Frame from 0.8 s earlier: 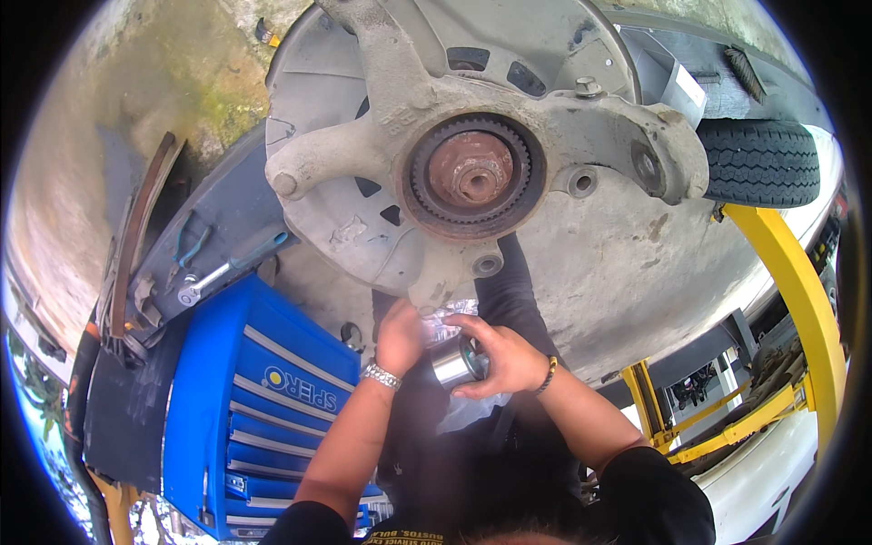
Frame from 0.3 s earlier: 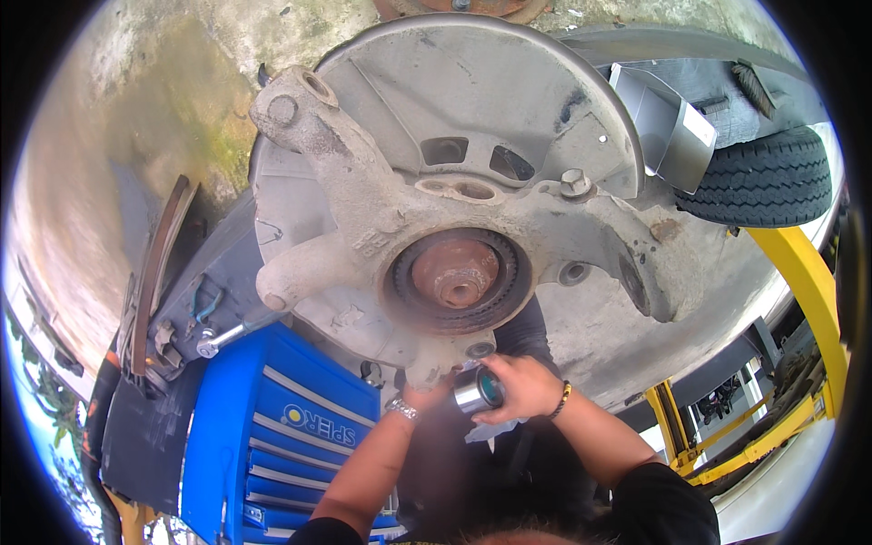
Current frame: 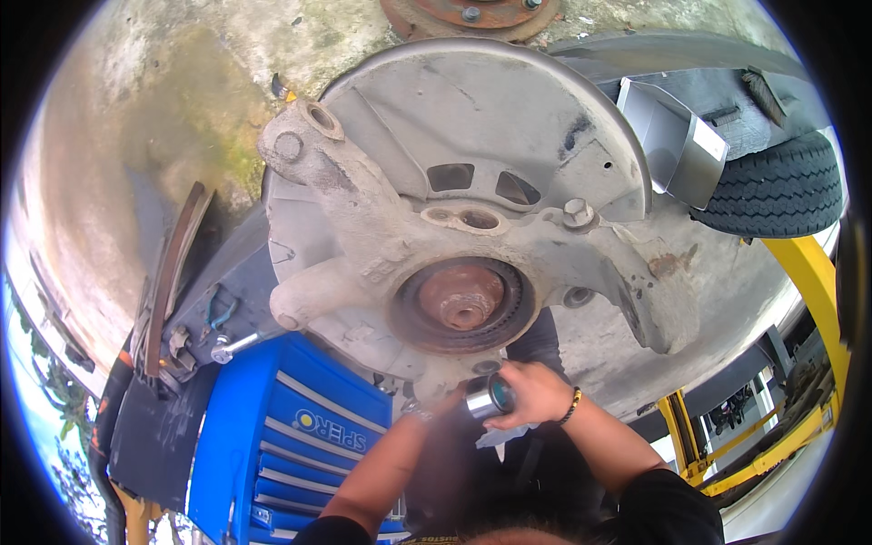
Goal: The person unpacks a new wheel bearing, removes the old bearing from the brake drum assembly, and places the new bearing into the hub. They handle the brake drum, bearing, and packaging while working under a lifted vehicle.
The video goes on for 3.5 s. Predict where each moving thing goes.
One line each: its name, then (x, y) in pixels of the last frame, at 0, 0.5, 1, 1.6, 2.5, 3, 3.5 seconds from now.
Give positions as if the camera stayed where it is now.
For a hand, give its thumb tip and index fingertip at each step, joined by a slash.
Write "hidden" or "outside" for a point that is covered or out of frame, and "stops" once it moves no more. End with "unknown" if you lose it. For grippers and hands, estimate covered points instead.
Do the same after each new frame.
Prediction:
shiny steel wheel bearing with teal insert: (488, 396) (489, 401) (482, 409) (509, 402) (476, 331) stops
clear plastic bag: (499, 436) (497, 439) (490, 445) (494, 435) (507, 395) (515, 393) (520, 387)
right hand: (492, 427)/(480, 359) (494, 428)/(483, 363) (485, 435)/(474, 366) (479, 428)/(557, 381) (454, 369)/(509, 334) (460, 368)/(489, 337) (448, 380)/(533, 332)

